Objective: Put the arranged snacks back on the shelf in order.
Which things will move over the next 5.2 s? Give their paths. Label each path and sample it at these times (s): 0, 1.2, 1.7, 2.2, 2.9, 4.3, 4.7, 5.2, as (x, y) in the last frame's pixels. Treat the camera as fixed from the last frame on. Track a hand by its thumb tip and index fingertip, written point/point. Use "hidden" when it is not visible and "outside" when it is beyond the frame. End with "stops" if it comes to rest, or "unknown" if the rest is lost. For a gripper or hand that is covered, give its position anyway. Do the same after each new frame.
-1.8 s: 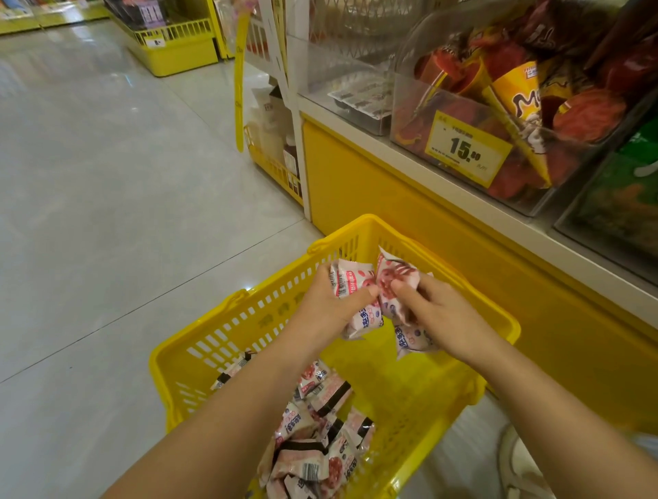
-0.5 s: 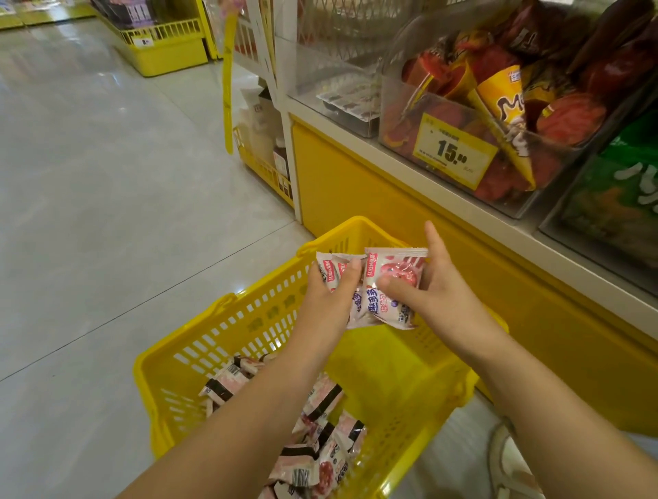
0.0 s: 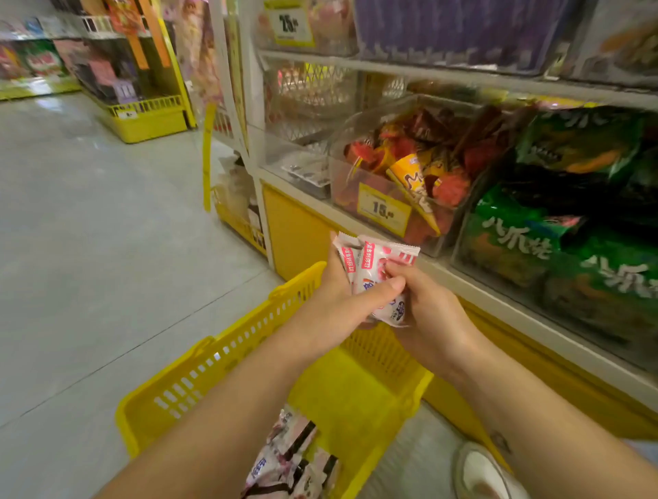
bunch of pink-and-white snack packets: (376, 274) hidden hidden hidden outside hidden hidden hidden

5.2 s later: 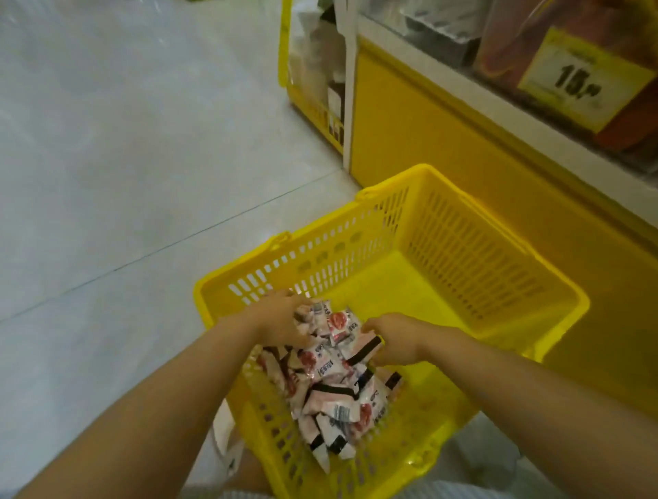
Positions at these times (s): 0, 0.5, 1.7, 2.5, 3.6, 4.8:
bunch of pink-and-white snack packets: hidden hidden (360, 273) (375, 277) (326, 259) (310, 220)
left hand: (312, 342)/(311, 299) (271, 342)/(293, 305) (337, 276)/(334, 264) (356, 277)/(344, 245) (333, 269)/(330, 239) (317, 222)/(300, 199)
right hand: (368, 359)/(361, 323) (362, 364)/(361, 328) (399, 261)/(398, 262) (389, 261)/(393, 249) (361, 307)/(365, 298) (302, 305)/(302, 308)

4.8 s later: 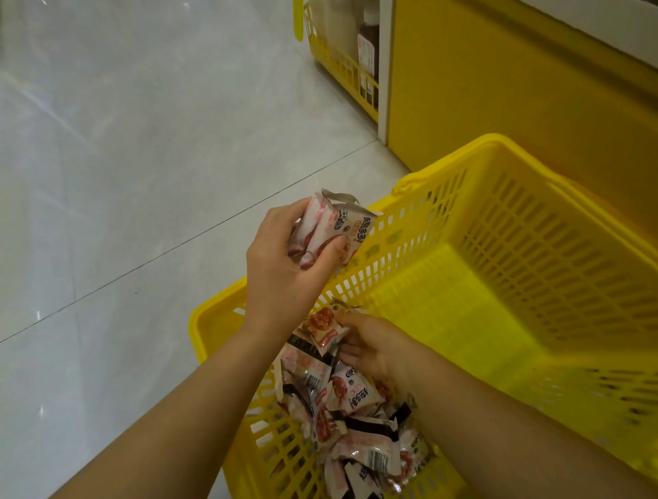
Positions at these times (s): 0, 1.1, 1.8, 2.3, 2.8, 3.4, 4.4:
bunch of pink-and-white snack packets: (331, 228) outside hidden hidden hidden hidden hidden
left hand: (340, 233)/(316, 199) (530, 155)/(515, 102) unknown
right hand: (329, 319)/(329, 322) outside unknown

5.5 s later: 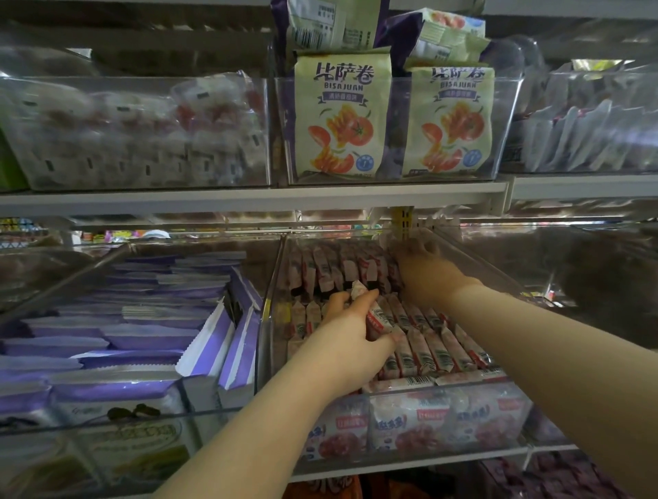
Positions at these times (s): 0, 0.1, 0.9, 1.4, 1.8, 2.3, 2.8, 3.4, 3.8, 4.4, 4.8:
bunch of pink-and-white snack packets: (372, 311) (372, 311) (370, 312) (360, 302) (318, 279) (292, 303) hidden hidden hidden hidden hidden
left hand: (397, 326)/(378, 279) (397, 327)/(378, 279) (395, 326)/(375, 281) (384, 305)/(358, 263) (326, 286)/(334, 241) (284, 292)/(296, 268) (185, 320)/(213, 291) unknown
right hand: (412, 280)/(393, 244) (408, 276)/(392, 245) (418, 292)/(409, 290) (386, 317)/(352, 273) (312, 298)/(305, 263) (300, 313)/(287, 282) (274, 286)/(256, 262) outside unknown

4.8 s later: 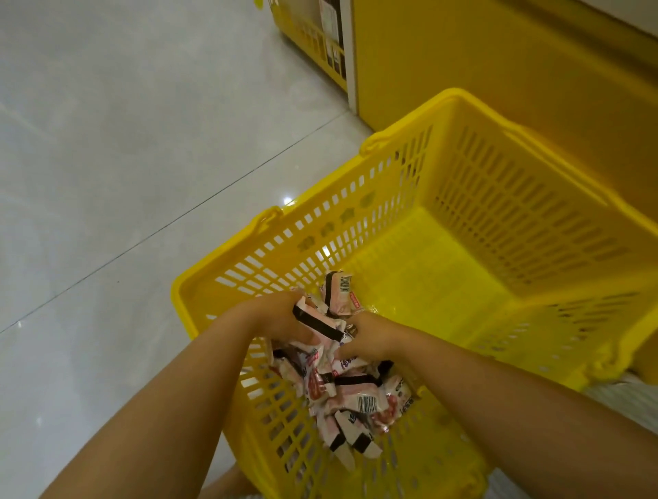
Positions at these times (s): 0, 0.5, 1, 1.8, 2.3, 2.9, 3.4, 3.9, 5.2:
bunch of pink-and-white snack packets: (323, 322) (368, 295) (461, 164) hidden hidden hidden hidden hidden hidden
left hand: (317, 341)/(309, 310) (342, 296)/(335, 285) (412, 119)/(403, 92) unknown
right hand: (334, 356)/(333, 336) (399, 282)/(405, 279) (531, 157)/(511, 151) unknown

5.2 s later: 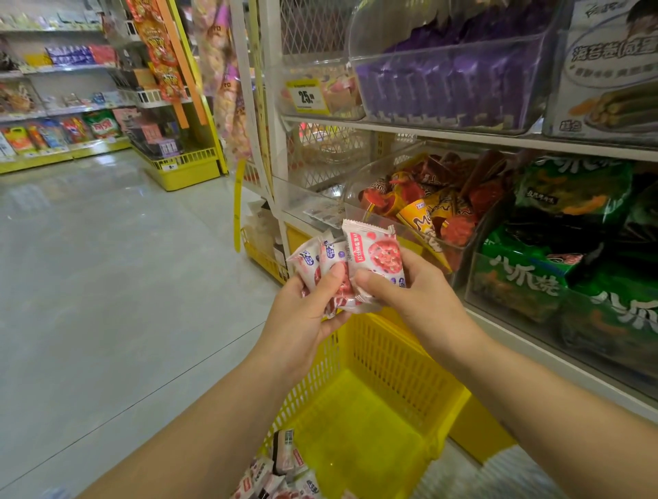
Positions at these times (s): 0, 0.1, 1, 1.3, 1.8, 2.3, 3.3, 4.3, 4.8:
bunch of pink-and-white snack packets: (354, 266) (353, 263) (367, 283) (367, 280) (372, 269) (372, 274) (385, 259) outside hidden
left hand: (340, 265)/(341, 257) (334, 262)/(336, 255) (360, 276)/(360, 268) (363, 273)/(361, 265) (334, 254)/(360, 259) (348, 268)/(329, 225) (359, 307)/(347, 262) unknown
right hand: (355, 273)/(359, 251) (365, 266)/(362, 241) (385, 256)/(390, 250) (373, 268)/(368, 250) (385, 271)/(364, 265) (378, 268)/(353, 253) (394, 248)/(367, 244) unknown

